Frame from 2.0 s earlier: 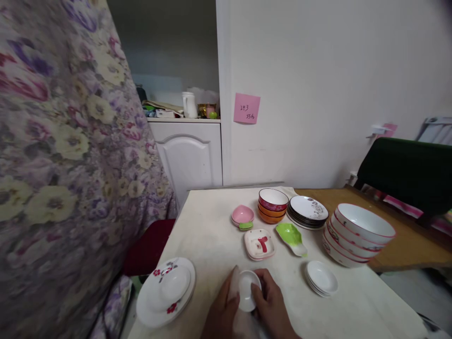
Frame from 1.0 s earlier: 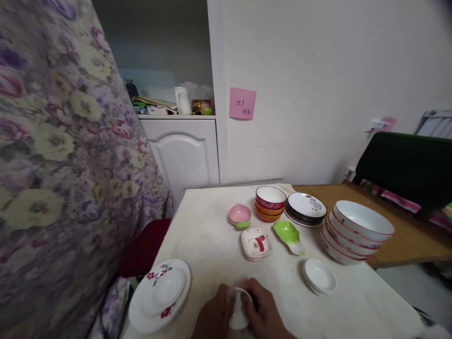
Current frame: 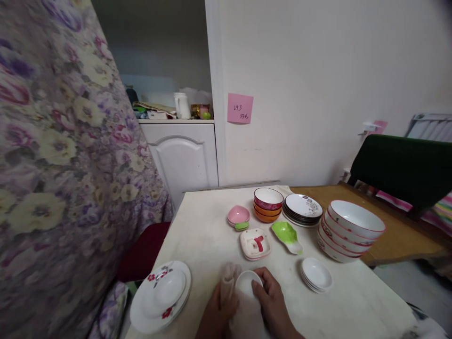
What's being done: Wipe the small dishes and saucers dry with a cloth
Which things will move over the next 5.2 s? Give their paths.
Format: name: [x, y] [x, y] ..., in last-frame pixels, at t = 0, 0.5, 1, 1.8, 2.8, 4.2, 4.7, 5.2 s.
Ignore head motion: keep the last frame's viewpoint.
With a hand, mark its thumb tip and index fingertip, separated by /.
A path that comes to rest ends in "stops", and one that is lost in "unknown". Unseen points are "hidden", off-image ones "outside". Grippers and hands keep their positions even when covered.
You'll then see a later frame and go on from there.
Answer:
small white dish: [249, 285] [244, 289] [240, 292] [243, 298] [243, 303] stops
beige cloth: [239, 307] [237, 307] [232, 304] [236, 304] [236, 308] [241, 326] stops
left hand: [237, 293]/[235, 276] [238, 298]/[230, 274] [229, 292]/[225, 275] [234, 301]/[234, 282] [235, 305]/[237, 282] [231, 295]/[233, 286] [235, 293]/[233, 284] [237, 296]/[228, 285]
right hand: [253, 279]/[252, 281] [248, 282]/[247, 286] [240, 298]/[238, 286] [244, 295]/[237, 298] [243, 299]/[234, 297] unknown

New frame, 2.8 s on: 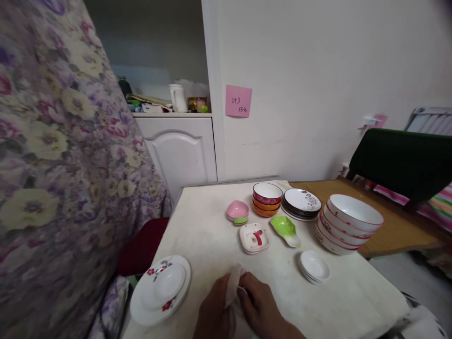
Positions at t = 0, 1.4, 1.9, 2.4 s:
beige cloth: [235, 300] [240, 318] stops
left hand: [234, 298]/[236, 275] [230, 288]/[232, 280] [234, 286]/[232, 277] [236, 289]/[227, 279]

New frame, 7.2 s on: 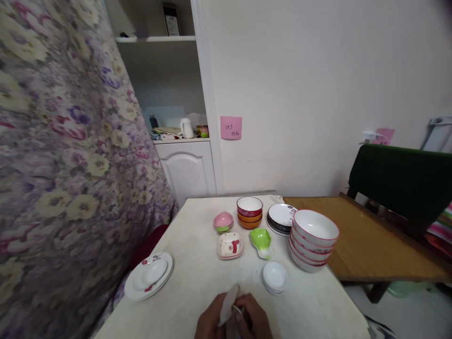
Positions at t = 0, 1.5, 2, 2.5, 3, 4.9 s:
small white dish: [237, 312] [240, 309] [243, 309] [241, 310] [241, 309] [236, 301]
right hand: [237, 313]/[234, 312] [239, 308]/[234, 307] [241, 306]/[236, 308] [240, 307]/[235, 308] [241, 307]/[236, 308] [244, 303]/[242, 308]

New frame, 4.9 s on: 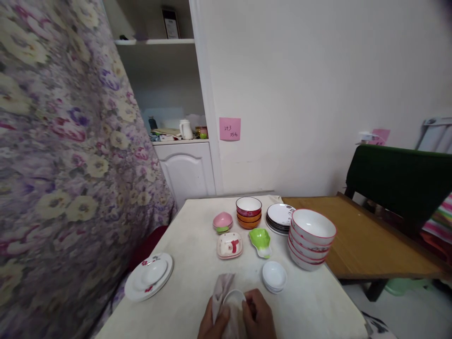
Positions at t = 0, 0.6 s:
small white dish: [236, 300] [276, 273]
right hand: [244, 302]/[242, 307] [283, 268]/[283, 267]

